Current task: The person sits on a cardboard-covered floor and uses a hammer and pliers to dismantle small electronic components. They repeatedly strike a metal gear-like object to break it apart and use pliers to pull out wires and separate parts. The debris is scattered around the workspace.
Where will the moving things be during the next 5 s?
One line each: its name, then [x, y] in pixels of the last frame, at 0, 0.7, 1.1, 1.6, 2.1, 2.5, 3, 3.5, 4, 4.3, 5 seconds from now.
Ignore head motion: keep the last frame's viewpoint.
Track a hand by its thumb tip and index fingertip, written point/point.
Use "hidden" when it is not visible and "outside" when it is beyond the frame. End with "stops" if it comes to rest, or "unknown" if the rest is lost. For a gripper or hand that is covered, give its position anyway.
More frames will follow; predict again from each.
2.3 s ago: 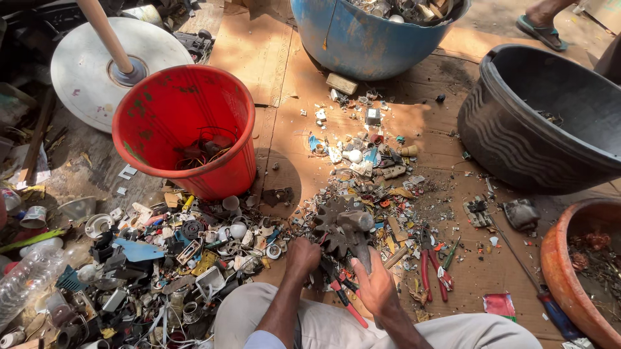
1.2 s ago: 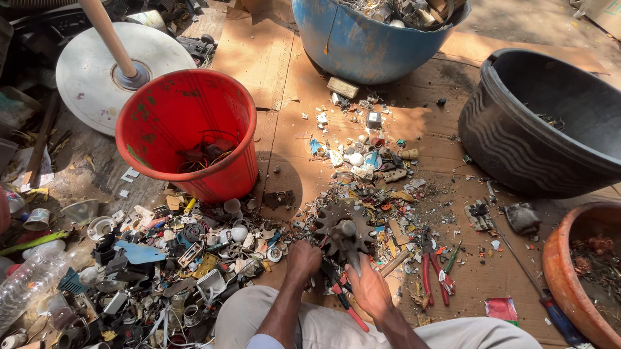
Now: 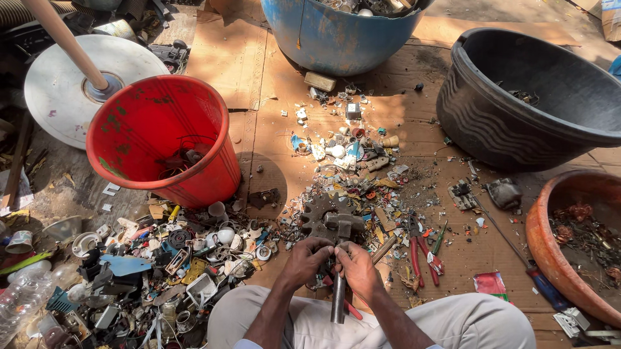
metal-handled hammer: [343, 244] [342, 243] [341, 243] [343, 243] [342, 250] [343, 250] [342, 251] [362, 240] stops
pliers with pink-red and black handles: [350, 306] [350, 306] [350, 306] [350, 306] [350, 306] [350, 306] [304, 299] [314, 303] [333, 309] [380, 272] [319, 271]
small dark electronic component: [333, 250] [319, 248] [329, 249] [330, 250] [315, 241] [310, 244] [296, 241] [293, 243] [287, 238] [281, 232] [303, 232]
left hand: [331, 249]/[331, 247] [314, 235]/[318, 236] [326, 247]/[329, 246] [330, 248]/[330, 250] [312, 235]/[317, 236] [307, 236]/[311, 237] [294, 234]/[298, 235] [288, 235]/[293, 235] [279, 228]/[284, 227] [273, 223]/[275, 223] [298, 229]/[302, 228]
right hand: [336, 250]/[333, 255] [331, 258]/[328, 254] [332, 249]/[331, 251] [336, 248]/[338, 248] [350, 243]/[349, 234] [337, 260]/[344, 246] [319, 277]/[320, 267] [330, 297]/[342, 298] [371, 307]/[348, 281] [377, 283]/[378, 246] [334, 306]/[323, 285]

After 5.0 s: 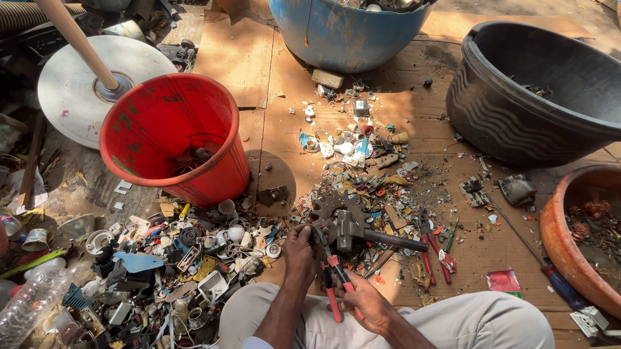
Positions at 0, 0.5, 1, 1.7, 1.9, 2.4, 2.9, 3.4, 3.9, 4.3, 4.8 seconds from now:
pliers with pink-red and black handles: [332, 266] [342, 259] [331, 272] [335, 264] [334, 264] [337, 265] [338, 263] [337, 263] [335, 261] [343, 256] [342, 263]
left hand: [308, 226]/[311, 225] [311, 232]/[316, 234] [303, 230]/[316, 226] [303, 229]/[306, 227] [307, 229]/[308, 228] [311, 228]/[312, 228] [319, 235]/[321, 237] [320, 234]/[322, 237] [317, 233]/[321, 234] [317, 236]/[319, 235] [320, 235]/[326, 229]
right hand: [345, 303]/[334, 282] [352, 289]/[339, 274] [363, 306]/[327, 272] [345, 302]/[331, 279] [348, 302]/[332, 279] [348, 300]/[336, 283] [349, 298]/[337, 282] [332, 285]/[332, 276] [332, 280]/[337, 283] [337, 274]/[340, 276] [344, 283]/[342, 279]

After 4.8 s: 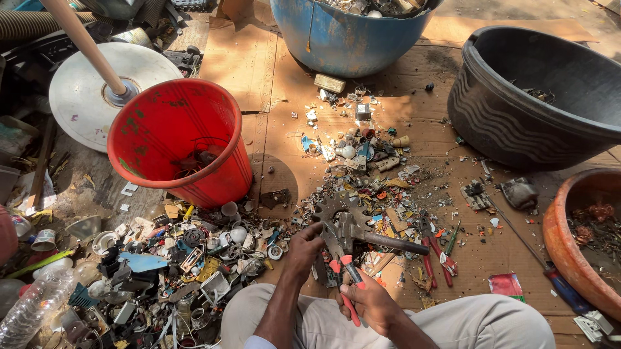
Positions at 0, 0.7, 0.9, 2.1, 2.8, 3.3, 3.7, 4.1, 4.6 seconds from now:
pliers with pink-red and black handles: [343, 265] [341, 267] [354, 259] [350, 273] [349, 260] [349, 261] [348, 260] [344, 263] [339, 278]
small dark electronic component: [320, 228] [317, 232] [318, 231] [317, 250] [326, 243] [325, 243] [324, 242] [314, 234] [298, 223]
left hand: [322, 237]/[327, 231] [328, 237]/[331, 237] [317, 228]/[321, 233] [328, 239]/[331, 243] [323, 246]/[324, 244] [321, 245]/[323, 244] [319, 245]/[322, 244] [312, 231]/[312, 229] [300, 222]/[304, 229]
right hand: [344, 285]/[342, 281] [352, 293]/[336, 273] [357, 289]/[350, 270] [365, 300]/[359, 284] [363, 292]/[347, 270] [359, 291]/[350, 278] [349, 283]/[351, 281] [344, 281]/[350, 272] [360, 296]/[352, 282]

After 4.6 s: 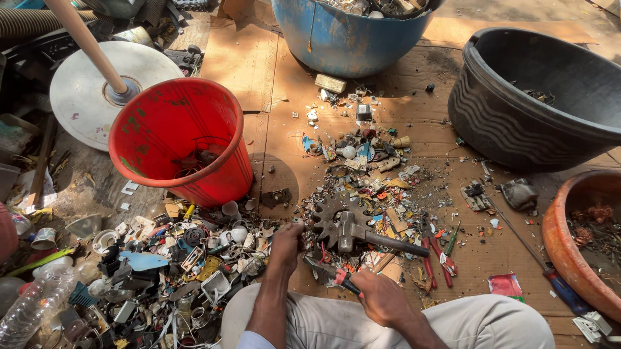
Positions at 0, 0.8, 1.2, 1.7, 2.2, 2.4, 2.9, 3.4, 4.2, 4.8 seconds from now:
metal-handled hammer: [375, 238] [375, 238] [375, 238] [375, 238] [365, 242] [362, 242] [347, 238] [351, 235] [388, 235] [363, 234]
pliers with pink-red and black handles: [340, 277] [199, 176] [247, 207] [334, 292] [347, 289] stops
small dark electronic component: [299, 223] hidden hidden [303, 234] [313, 227] [317, 229] [315, 232] [313, 231] [314, 225] [315, 225]
left hand: [301, 222]/[305, 228] [303, 229]/[308, 233] [296, 225]/[301, 218] [301, 232]/[309, 239] [311, 225]/[313, 235] stops
right hand: [361, 296]/[353, 282] [221, 198]/[207, 184] [282, 242]/[266, 221] [353, 305]/[350, 286] [366, 256]/[376, 249] [360, 249]/[366, 260] [346, 242]/[354, 254] [350, 242]/[355, 256] [368, 251]/[362, 238] [346, 242]/[353, 244]

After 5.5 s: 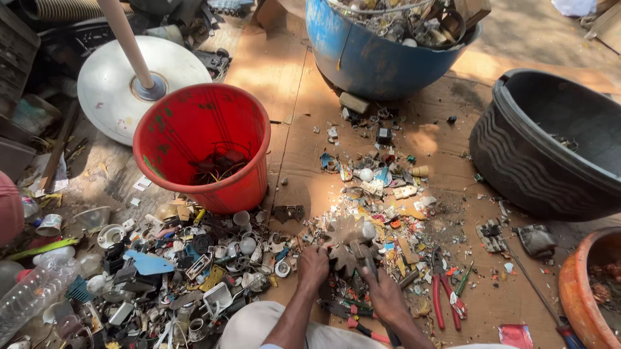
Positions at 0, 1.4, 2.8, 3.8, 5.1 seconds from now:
metal-handled hammer: [368, 262] [378, 257] [383, 257] [387, 261] [387, 261]
small dark electronic component: [325, 246] [328, 232] [350, 255] [352, 259] [356, 263]
left hand: [326, 235]/[323, 243] [326, 228]/[330, 234] [347, 243]/[345, 251] [352, 257]/[353, 262] [353, 263]/[352, 261]
right hand: [364, 263]/[368, 274] [367, 255]/[367, 272] [362, 255]/[355, 261] stops

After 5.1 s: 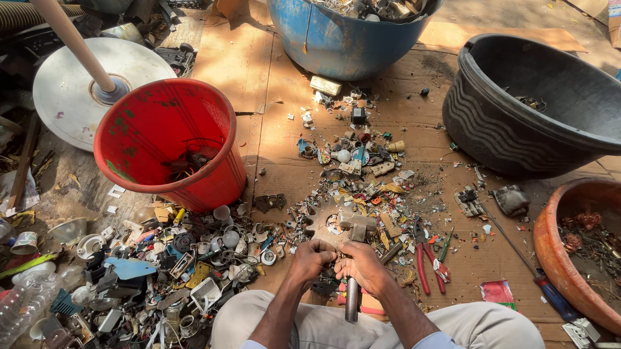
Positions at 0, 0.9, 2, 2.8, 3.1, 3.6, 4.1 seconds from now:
small dark electronic component: [337, 254] [331, 254] [319, 251] [319, 249] [307, 244] [310, 242] [302, 241]
short red wire: hidden hidden hidden [333, 256] [327, 242] [329, 240] hidden
left hand: [334, 255]/[333, 253] [329, 257]/[329, 255] [315, 243]/[321, 241] [315, 239]/[320, 235] [301, 228]/[317, 231] [308, 233]/[311, 240] [297, 233]/[300, 238]
right hand: [342, 248]/[336, 252] [338, 254]/[334, 255] [361, 230]/[339, 236] [343, 252]/[345, 241] [341, 249]/[339, 247] [356, 235]/[351, 229] [347, 258]/[349, 260]

